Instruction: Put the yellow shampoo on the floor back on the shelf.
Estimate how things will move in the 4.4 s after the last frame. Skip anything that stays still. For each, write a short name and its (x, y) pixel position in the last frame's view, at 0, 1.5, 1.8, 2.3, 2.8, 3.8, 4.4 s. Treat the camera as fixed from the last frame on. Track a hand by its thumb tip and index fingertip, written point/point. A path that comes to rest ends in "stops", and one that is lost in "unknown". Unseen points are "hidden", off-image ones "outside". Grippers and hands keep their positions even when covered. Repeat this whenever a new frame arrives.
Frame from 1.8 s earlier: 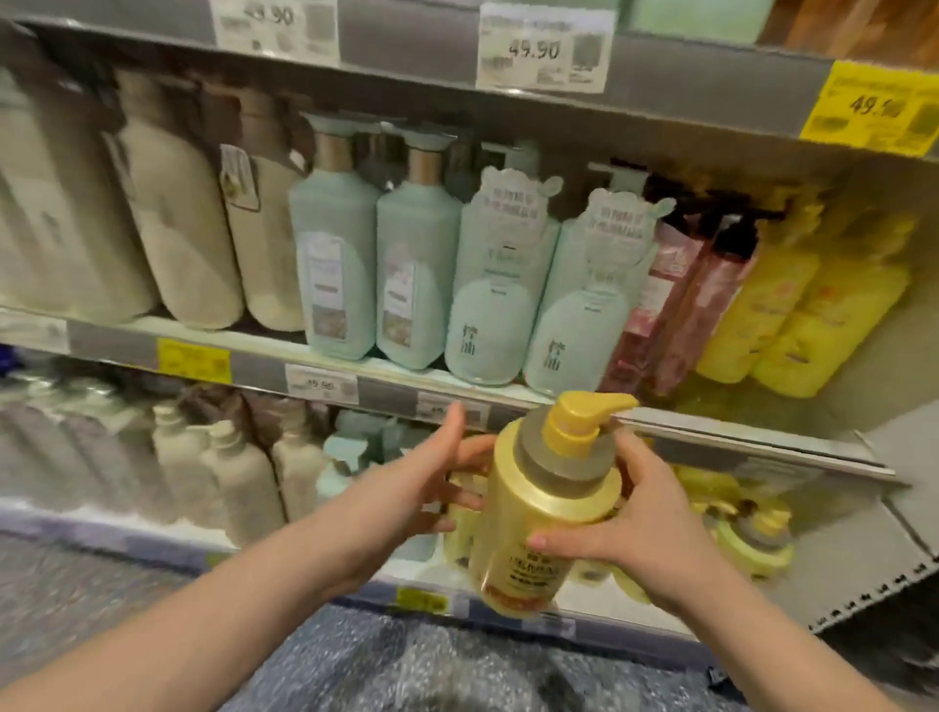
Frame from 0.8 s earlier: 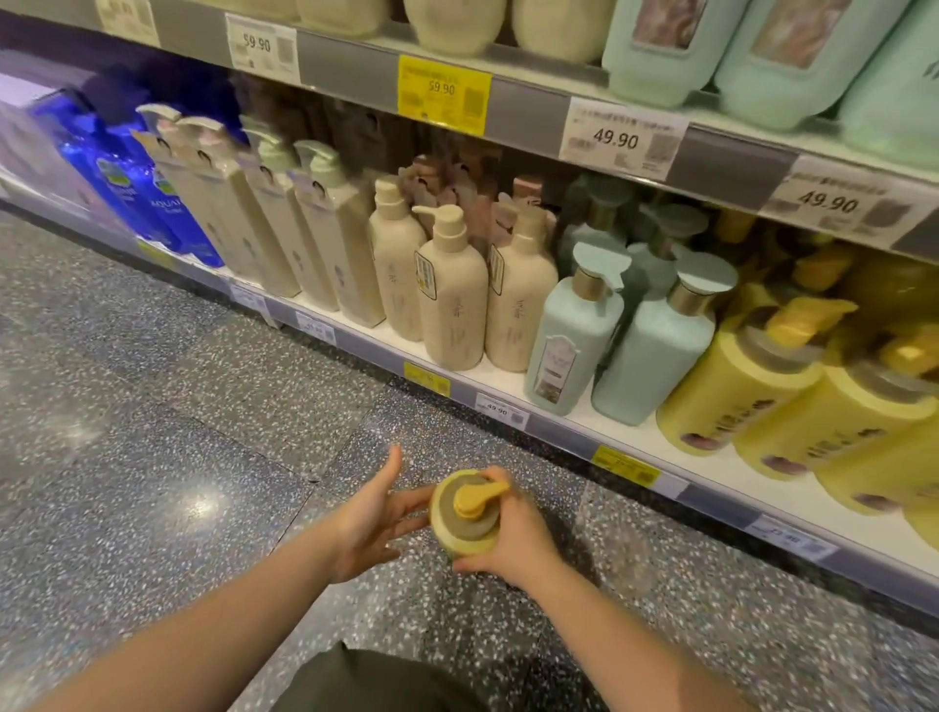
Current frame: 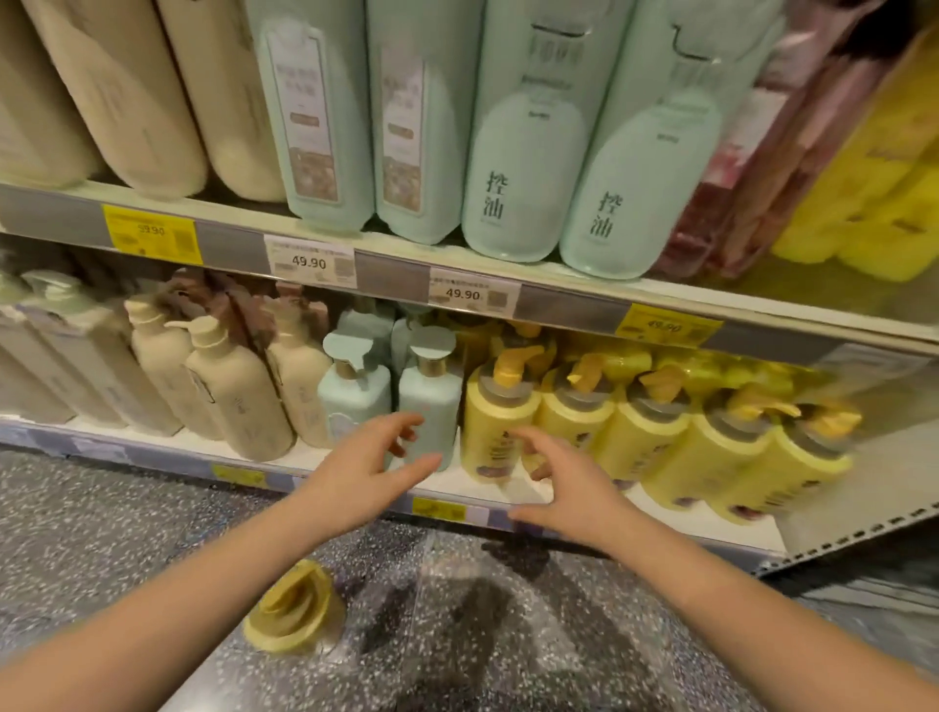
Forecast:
yellow pump bottle with grey collar: (499, 418) (508, 439) (515, 428) (442, 568) (446, 615) (452, 602) (452, 602)
yellow pump bottle with grey collar: (569, 415) (565, 440) (591, 433) (546, 568) (506, 612) (525, 607) (525, 607)
left hand: (448, 456)/(429, 417) (528, 471)/(509, 399) (529, 465)/(519, 400) (446, 607)/(450, 507) (445, 657)/(447, 575) (637, 524)/(612, 420) (691, 444)/(635, 383)
right hand: (503, 511)/(508, 428) (547, 469)/(586, 394) (573, 473)/(614, 392) (552, 618)/(568, 515) (494, 664)/(510, 561) (650, 530)/(670, 464) (692, 443)/(754, 411)

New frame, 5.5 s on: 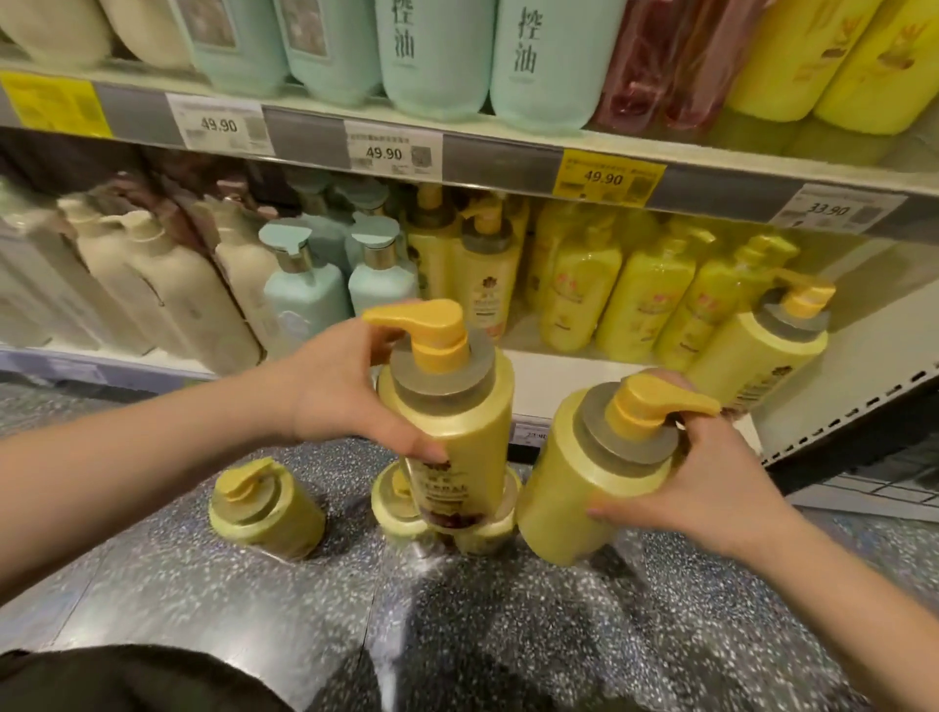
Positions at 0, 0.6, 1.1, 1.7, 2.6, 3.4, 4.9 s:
yellow pump bottle with grey collar: (448, 418) (381, 596) (395, 575) (400, 572) (400, 572) (400, 572) hidden
yellow pump bottle with grey collar: (599, 467) (492, 609) (480, 581) (482, 582) (482, 582) (482, 582) hidden
yellow pump bottle with grey collar: (760, 352) (760, 352) (760, 352) (760, 352) (741, 363) (628, 499) (611, 495)
left hand: (446, 462)/(464, 341) (360, 651)/(393, 546) (395, 635)/(411, 524) (405, 494)/(437, 464) (639, 389)/(628, 363) (572, 376)/(604, 446) (698, 134)/(703, 242)
right hand: (591, 519)/(613, 392) (476, 672)/(478, 556) (453, 645)/(487, 538) (562, 582)/(553, 498) (727, 338)/(791, 313) (621, 528)/(644, 445) (783, 346)/(807, 237)

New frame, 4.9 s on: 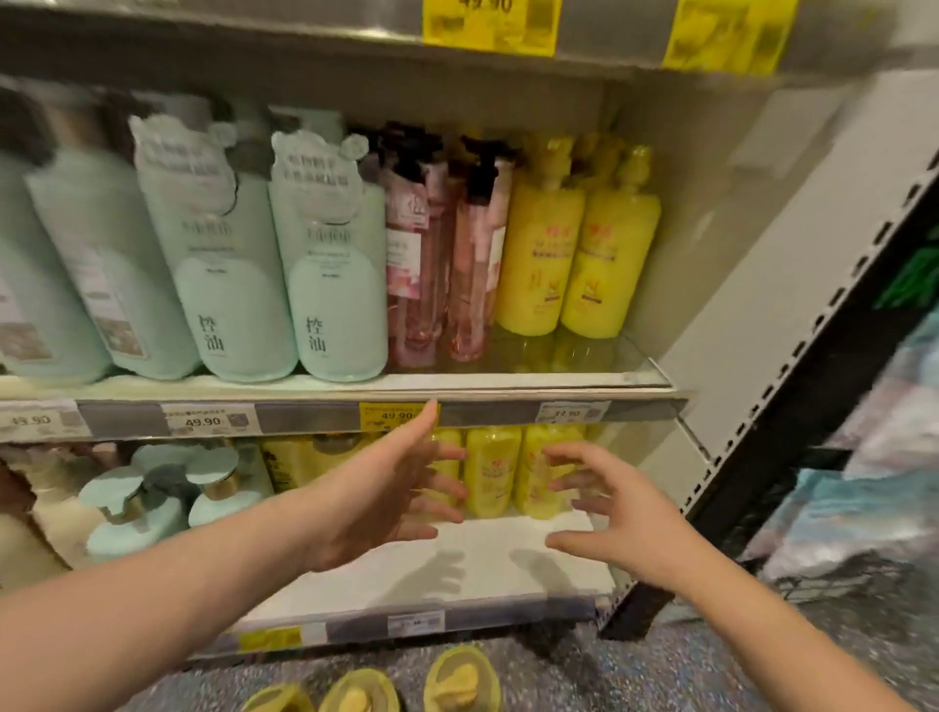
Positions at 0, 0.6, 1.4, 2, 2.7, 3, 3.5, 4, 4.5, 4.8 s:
glossy lemon-yellow pump bottle: (538, 247) (538, 247) (530, 267) (567, 255) (576, 263) (626, 417) (611, 663) (607, 684) (606, 690) (601, 694)
glossy lemon-yellow pump bottle: (610, 252) (610, 252) (600, 264) (641, 289) (753, 294) (815, 471) (704, 693) (672, 703) stops
left hand: (434, 407)/(474, 462) (602, 253)/(556, 211) (575, 202)/(547, 195) (608, 274)/(565, 168) (662, 325)/(650, 178) (711, 507)/(720, 341) outside/(638, 616) outside/(615, 653) outside/(606, 619) (570, 639)/(578, 583)
right hand: (542, 544)/(540, 453) (608, 301)/(635, 229) (597, 238)/(654, 200) (613, 317)/(688, 240) (728, 363)/(826, 230) (807, 567)/(877, 413) outside/(725, 643) outside/(696, 663) outside/(695, 642) (764, 689)/(725, 631)

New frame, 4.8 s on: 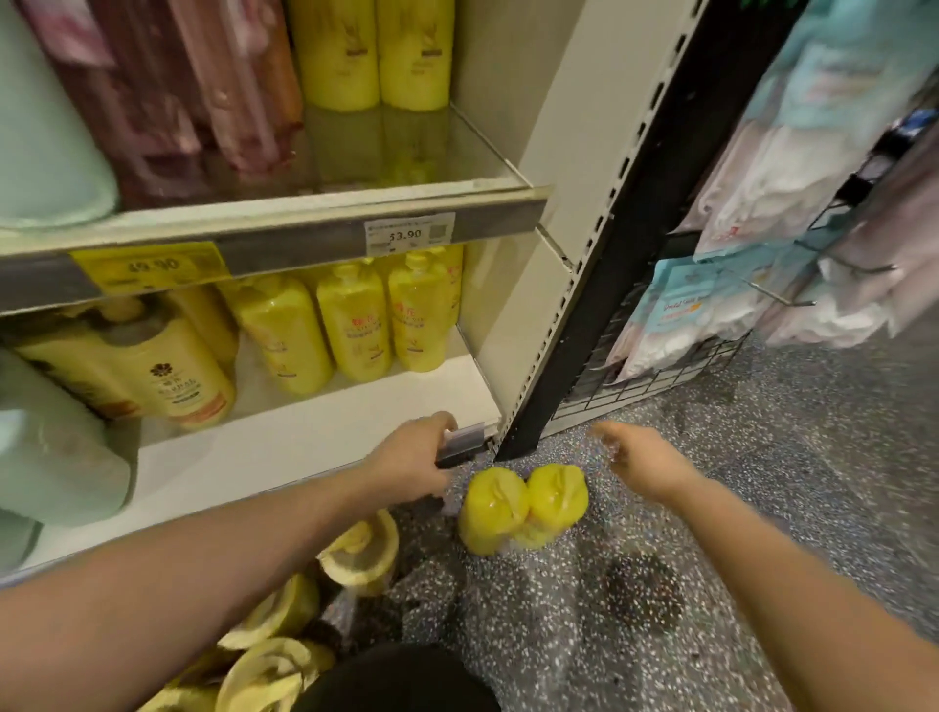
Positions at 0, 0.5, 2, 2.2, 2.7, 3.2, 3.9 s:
glossy lemon-yellow pump bottle: (335, 51) (335, 51) (323, 4) (325, 2) outside outside (403, 283)
glossy lemon-yellow pump bottle: (415, 51) (415, 51) outside outside outside outside (598, 256)
left hand: (447, 475)/(454, 423) (265, 288)/(285, 220) outside outside outside outside (413, 228)/(409, 130)
right hand: (620, 468)/(591, 431) (455, 324)/(438, 298) outside outside (401, 19)/outside (477, 48)/outside (584, 337)/(606, 143)

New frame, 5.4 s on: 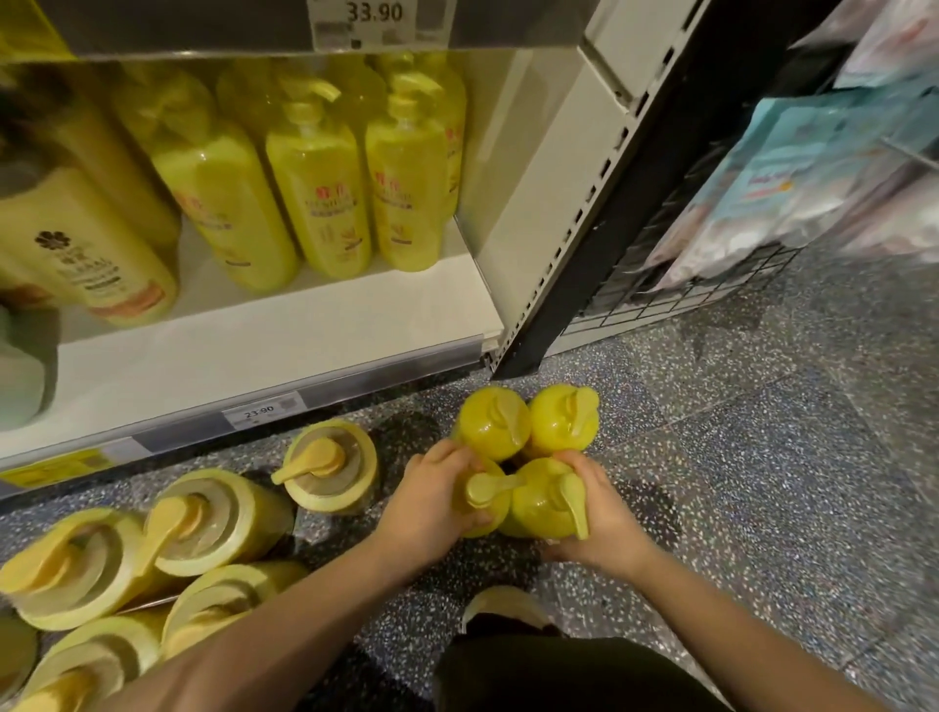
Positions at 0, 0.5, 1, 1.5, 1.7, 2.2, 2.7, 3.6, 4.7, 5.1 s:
yellow pump bottle with grey collar: (213, 521) (213, 521) (213, 521) (213, 521) (213, 521) (198, 501) outside hidden outside outside
yellow pump bottle with grey collar: (330, 467) (330, 467) (330, 467) (316, 472) (318, 472) (327, 460) (297, 237) hidden outside outside
glossy lemon-yellow pump bottle: (544, 498) (486, 533) (486, 533) (486, 533) (486, 533) (486, 533) hidden hidden hidden hidden
left hand: (493, 521)/(487, 463) (323, 495)/(313, 441) (159, 590)/(97, 468) (197, 567)/(198, 429) (214, 559)/(234, 430) (190, 555)/(192, 426) outside unknown
right hand: (544, 564)/(548, 455) (510, 440)/(471, 405) (342, 532)/(324, 406) (326, 535)/(291, 413) (325, 531)/(290, 425) (343, 501)/(303, 411) (358, 325)/(275, 70) unknown

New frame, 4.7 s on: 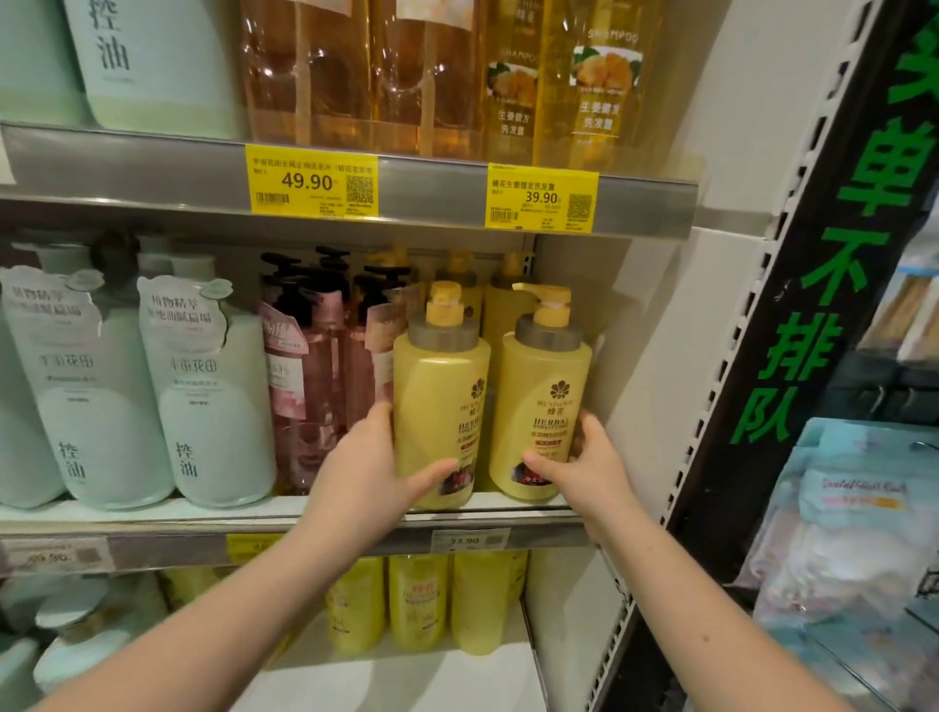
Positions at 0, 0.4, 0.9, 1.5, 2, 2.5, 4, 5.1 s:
yellow pump bottle with grey collar: (440, 404) (447, 396) (454, 378) (456, 350) stops
yellow pump bottle with grey collar: (537, 399) (532, 399) (531, 382) (518, 352) stops
left hand: (461, 461)/(402, 399) (448, 436)/(411, 418) (452, 421)/(422, 401) (455, 382)/(425, 377) (456, 393)/(428, 380) (411, 422)/(418, 407) outside outside
right hand: (520, 459)/(555, 410) (513, 464)/(557, 413) (516, 439)/(554, 391) (505, 399)/(536, 369) (510, 394)/(544, 362) (486, 421)/(496, 401) outside outside

